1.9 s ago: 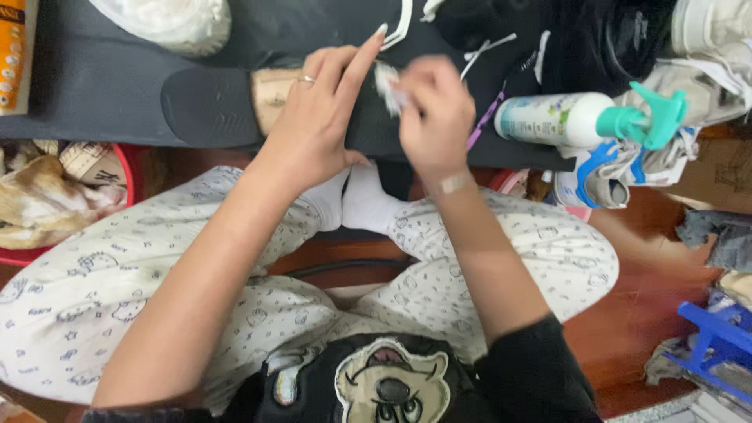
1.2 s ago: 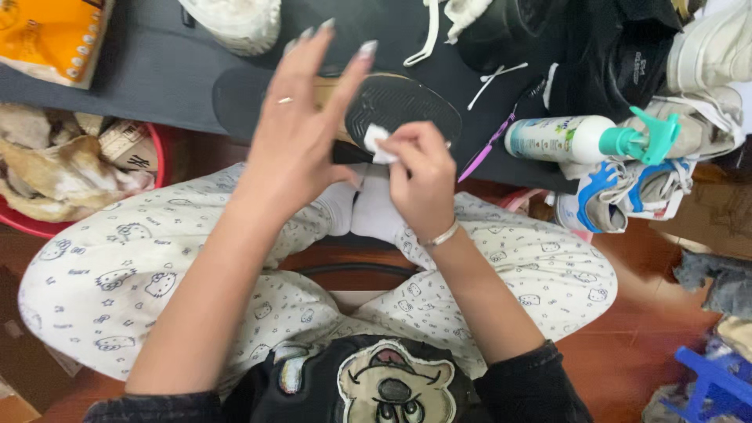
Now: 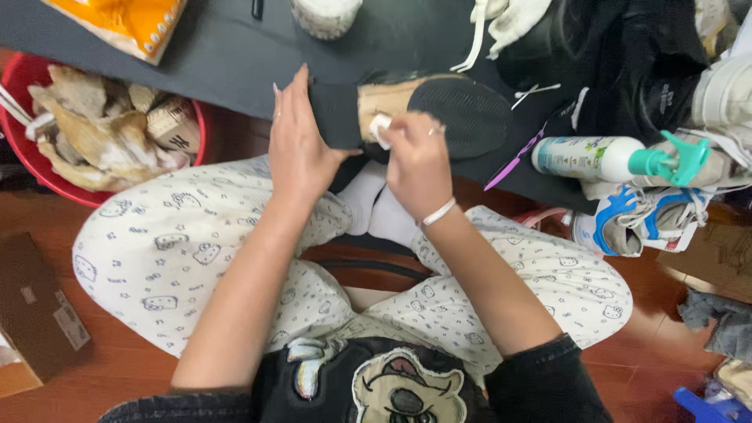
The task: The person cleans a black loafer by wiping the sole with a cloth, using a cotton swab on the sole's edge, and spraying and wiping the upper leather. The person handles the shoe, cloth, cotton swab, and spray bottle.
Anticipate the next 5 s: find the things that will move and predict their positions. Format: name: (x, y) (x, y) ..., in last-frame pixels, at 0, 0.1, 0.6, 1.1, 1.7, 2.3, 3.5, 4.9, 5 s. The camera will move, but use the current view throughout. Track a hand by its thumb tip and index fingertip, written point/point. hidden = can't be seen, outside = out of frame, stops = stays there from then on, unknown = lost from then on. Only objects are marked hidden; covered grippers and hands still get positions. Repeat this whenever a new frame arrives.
black loafer with gold buckle: (394, 115) (396, 116) (427, 114) (390, 97) (390, 83) (397, 80) (428, 56) (421, 86) (419, 103)
small crumpled white wipe: (381, 129) (404, 102) (555, 168) (526, 165) (473, 105) stops
white spray bottle with teal trigger: (613, 159) (613, 159) (613, 159) (613, 159) (610, 150) (587, 221) (522, 237) (497, 242) (493, 240)
left hand: (360, 148)/(302, 62) (363, 152)/(304, 66) (354, 161)/(310, 130) (330, 152)/(383, 187) (348, 154)/(373, 181) (385, 89)/(396, 85) (421, 148)/(428, 93) (407, 162)/(361, 139) (396, 196)/(331, 130)
right hand: (416, 121)/(405, 111) (403, 115)/(395, 104) (540, 178)/(553, 169) (518, 180)/(558, 149) (643, 122)/(680, 107) (645, 224)/(628, 200) (619, 215)/(530, 189) (569, 205)/(499, 197) (563, 198)/(497, 194)

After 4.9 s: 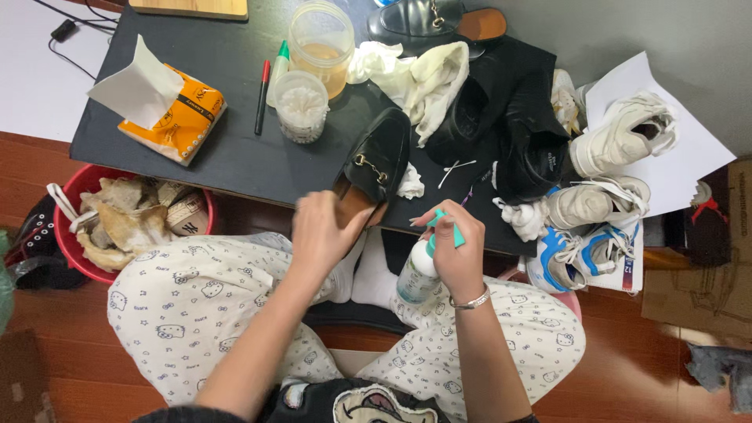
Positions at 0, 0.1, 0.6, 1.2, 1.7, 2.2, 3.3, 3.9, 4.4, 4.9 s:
black loafer with gold buckle: (370, 170) (368, 180) (376, 178) (385, 130) (388, 117) (401, 81) (395, 11) (407, 29) stops
white spray bottle with teal trigger: (425, 258) (424, 259) (428, 262) (475, 256) (483, 239) (508, 204) (477, 251) (441, 270) (450, 247) (494, 263)
left hand: (367, 222)/(334, 210) (362, 249)/(308, 202) (346, 243)/(330, 203) (314, 152)/(340, 129) (304, 156)/(328, 124) (321, 172)/(313, 107) (384, 119)/(356, 76) (407, 72)/(422, 83) (411, 60)/(431, 81) (355, 95)/(382, 94)
right hand: (444, 213)/(421, 227) (443, 211)/(421, 227) (444, 208)/(424, 225) (494, 181)/(467, 209) (518, 168)/(487, 186) (555, 116)/(512, 158) (494, 173)/(470, 199) (431, 210)/(435, 230) (430, 211)/(448, 223) (582, 197)/(505, 211)

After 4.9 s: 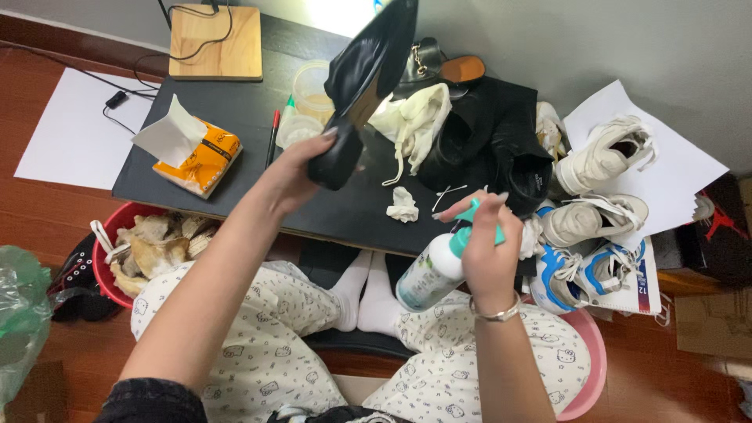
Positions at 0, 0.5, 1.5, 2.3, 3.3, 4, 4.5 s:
black loafer with gold buckle: (364, 85) (364, 119) (384, 103) (379, 129) (334, 184) stops
white spray bottle with teal trigger: (439, 261) (450, 230) (399, 244) (499, 218) (511, 240) (495, 238) (495, 238)
large white tissue sheet: (169, 134) (169, 134) (169, 134) (169, 134) hidden (167, 160) (357, 222)
orange tissue pack: (200, 161) (200, 161) (200, 161) (200, 161) (200, 161) (207, 161) (186, 170)
left hand: (326, 133)/(353, 134) (302, 152)/(337, 153) (324, 141)/(354, 139) (358, 188)/(334, 155) (214, 146)/(163, 103) (183, 140)/(168, 136) (374, 253)/(369, 244)
right hand: (493, 195)/(448, 218) (473, 136)/(449, 189) (393, 193)/(390, 213) (554, 171)/(519, 185) (534, 217)/(547, 204) (525, 235)/(585, 221) (390, 253)/(361, 236)

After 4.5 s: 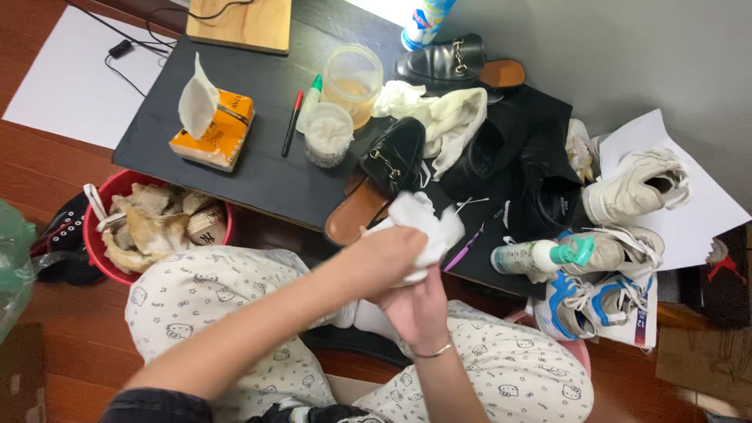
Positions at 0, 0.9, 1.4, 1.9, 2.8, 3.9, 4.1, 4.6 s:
black loafer with gold buckle: (382, 174) (387, 171) (379, 208) (371, 208) (377, 211) (384, 211) (384, 211) (373, 213)
large white tissue sheet: (421, 233) (463, 270) (446, 172) (418, 188) (461, 185) (431, 244) (422, 244) (394, 208)
left hand: (417, 257)/(412, 246) (341, 135)/(394, 141) (344, 155)/(397, 188) (357, 261)/(340, 214) (355, 287)/(353, 220) (401, 263)/(393, 255) (403, 261)/(390, 253) (339, 246)/(357, 210)
right hand: (432, 258)/(401, 235) (473, 280)/(468, 264) (447, 202)/(450, 168) (419, 217)/(417, 185) (451, 217)/(453, 196) (432, 273)/(440, 248) (414, 281)/(419, 262) (413, 225)/(408, 207)

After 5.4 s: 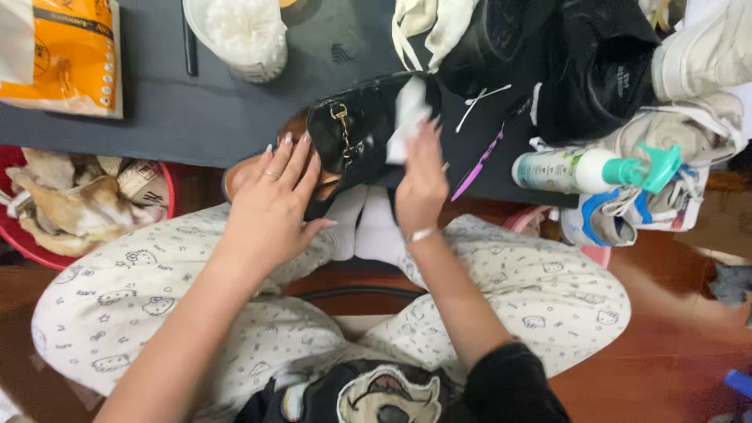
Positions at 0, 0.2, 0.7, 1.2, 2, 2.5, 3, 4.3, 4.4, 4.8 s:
black loafer with gold buckle: (336, 139) (333, 131) (342, 133) (363, 136) (346, 127) (339, 129) (343, 139) (379, 178) (372, 171) (376, 176)
large white tissue sheet: (408, 118) (381, 153) (381, 166) (443, 56) (323, 239) (354, 111) (352, 91) (456, 130) (443, 122) (440, 118)
left hand: (328, 222)/(313, 146) (339, 214)/(319, 144) (335, 117)/(362, 129) (259, 38)/(371, 68) (244, 73)/(352, 79) (243, 73)/(304, 53) (247, 79)/(304, 58) (345, 135)/(402, 143) (345, 134)/(406, 141) (344, 123)/(407, 137)
right hand: (413, 162)/(406, 135) (404, 175)/(395, 153) (404, 192)/(392, 168) (464, 103)/(447, 57) (351, 233)/(353, 227) (377, 161)/(361, 146) (397, 147)/(374, 124) (439, 179)/(428, 150) (438, 171)/(429, 140) (428, 155)/(420, 110)

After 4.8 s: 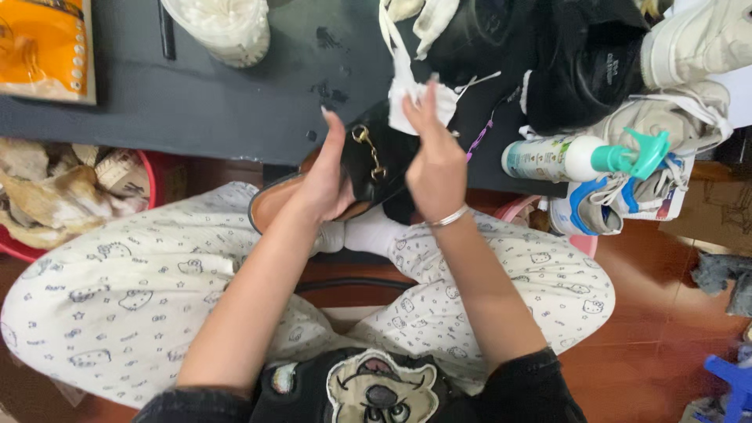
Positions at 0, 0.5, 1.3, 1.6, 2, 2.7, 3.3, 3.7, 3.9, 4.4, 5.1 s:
black loafer with gold buckle: (358, 167) (359, 155) (356, 141) (360, 161) (357, 173) (375, 149) (394, 159) (377, 163) (377, 155) (396, 151) (383, 155)
large white tissue sheet: (421, 106) (397, 122) (478, 182) (473, 158) (475, 110) (281, 188) (331, 162) (443, 66) (374, 88) (274, 170) (407, 78)
left hand: (323, 111)/(390, 127) (337, 109)/(387, 125) (397, 191)/(391, 159) (411, 226)/(403, 160) (401, 220)/(397, 163) (382, 207)/(386, 188) (400, 206)/(406, 179) (401, 187)/(405, 157) (405, 189)/(411, 154) (386, 202)/(390, 176) (401, 192)/(414, 164)
right hand: (410, 145)/(401, 98) (409, 168)/(397, 125) (491, 193)/(519, 170) (483, 191)/(502, 145) (463, 142)/(477, 112) (324, 220)/(305, 204) (344, 201)/(327, 187) (448, 134)/(428, 82) (387, 163)/(362, 124) (298, 213)/(269, 198) (440, 136)/(408, 112)

